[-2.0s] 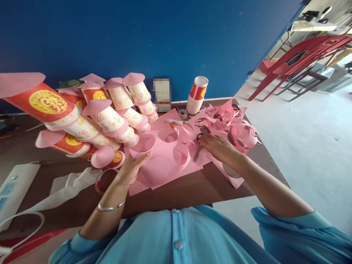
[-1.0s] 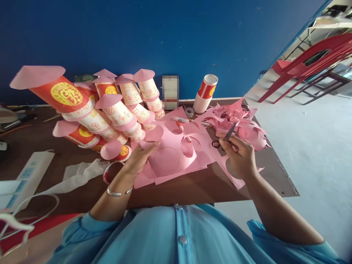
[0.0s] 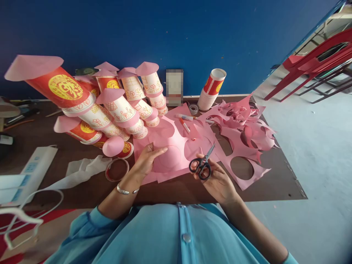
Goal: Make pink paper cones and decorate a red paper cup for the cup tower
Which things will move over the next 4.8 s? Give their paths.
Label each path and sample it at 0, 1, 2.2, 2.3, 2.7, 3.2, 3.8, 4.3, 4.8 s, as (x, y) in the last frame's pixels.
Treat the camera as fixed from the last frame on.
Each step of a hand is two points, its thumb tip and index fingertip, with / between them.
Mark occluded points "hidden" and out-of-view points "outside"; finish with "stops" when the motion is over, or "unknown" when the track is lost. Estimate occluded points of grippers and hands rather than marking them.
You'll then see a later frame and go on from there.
black-handled scissors: (203, 163) (214, 161) (190, 172) (188, 171) (187, 169) (188, 167) stops
left hand: (168, 148)/(169, 144) (170, 145)/(168, 142) (169, 144)/(168, 141) (168, 143)/(167, 142) (167, 142)/(166, 131) (133, 146)/(158, 136) (168, 154)/(167, 152) stops
right hand: (207, 170)/(199, 158) (207, 168)/(208, 158) (191, 185)/(184, 178) (188, 183)/(184, 177) (186, 181)/(182, 176) (185, 176)/(184, 175) (185, 176)/(181, 170) (184, 175)/(183, 175) (184, 176)/(180, 168)

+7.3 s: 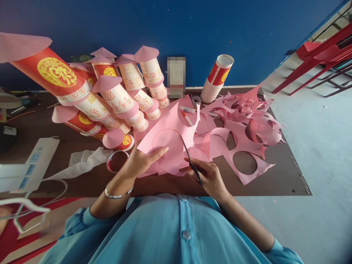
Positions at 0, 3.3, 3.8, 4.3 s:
pink paper sheet with traced circle: (168, 138) hidden hidden (164, 152)

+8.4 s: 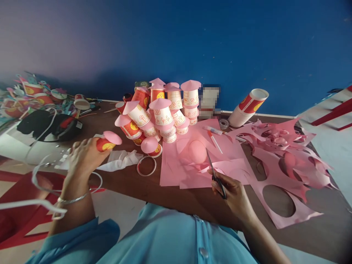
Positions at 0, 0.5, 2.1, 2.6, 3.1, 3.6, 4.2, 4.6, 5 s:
black-handled scissors: (215, 175) (214, 174) (213, 172) (214, 173) (217, 172) (220, 177) (223, 180) stops
red paper cup with pink cone roof: hidden (99, 93) hidden (137, 82) stops
right hand: (210, 181)/(206, 172) (210, 180)/(204, 172) (209, 177)/(204, 170) (210, 178)/(205, 171) (212, 180)/(208, 174) (215, 183)/(210, 175) (218, 186)/(212, 175) (219, 186)/(212, 175) (224, 186)/(214, 175)

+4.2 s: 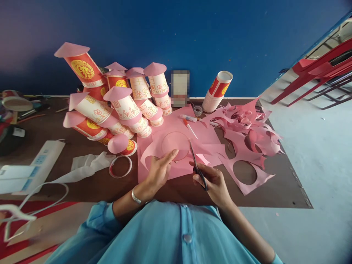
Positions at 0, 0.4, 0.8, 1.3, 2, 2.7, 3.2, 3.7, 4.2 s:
black-handled scissors: (196, 167) (197, 168) (198, 167) (199, 166) (195, 172) (193, 171) (191, 169) (193, 177) (192, 167)
pink paper sheet with traced circle: (172, 147) (172, 150) (172, 151) (173, 152) (165, 147) (168, 151) (167, 150) stops
left hand: (179, 157)/(174, 152) (175, 165)/(174, 158) (171, 165)/(171, 157) (175, 166)/(172, 160) (170, 155)/(168, 155) (176, 163)/(175, 163) (172, 161)/(174, 159) (166, 157)/(167, 153) (168, 160)/(167, 158)
right hand: (192, 174)/(187, 164) (192, 174)/(187, 164) (195, 174)/(188, 164) (195, 174)/(190, 167) (189, 177)/(185, 171) (185, 171)/(185, 162) (186, 172)/(184, 165) (189, 182)/(185, 174) (186, 175)/(183, 166)

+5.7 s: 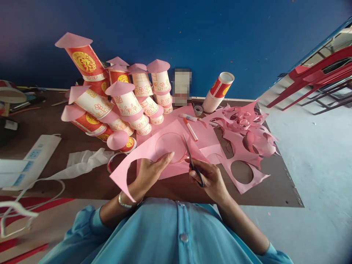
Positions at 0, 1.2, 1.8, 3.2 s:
black-handled scissors: (193, 164) (194, 164) (195, 165) (198, 170)
right hand: (188, 170)/(184, 165) (190, 172)/(185, 165) (192, 172)/(186, 164) (193, 175)/(187, 166)

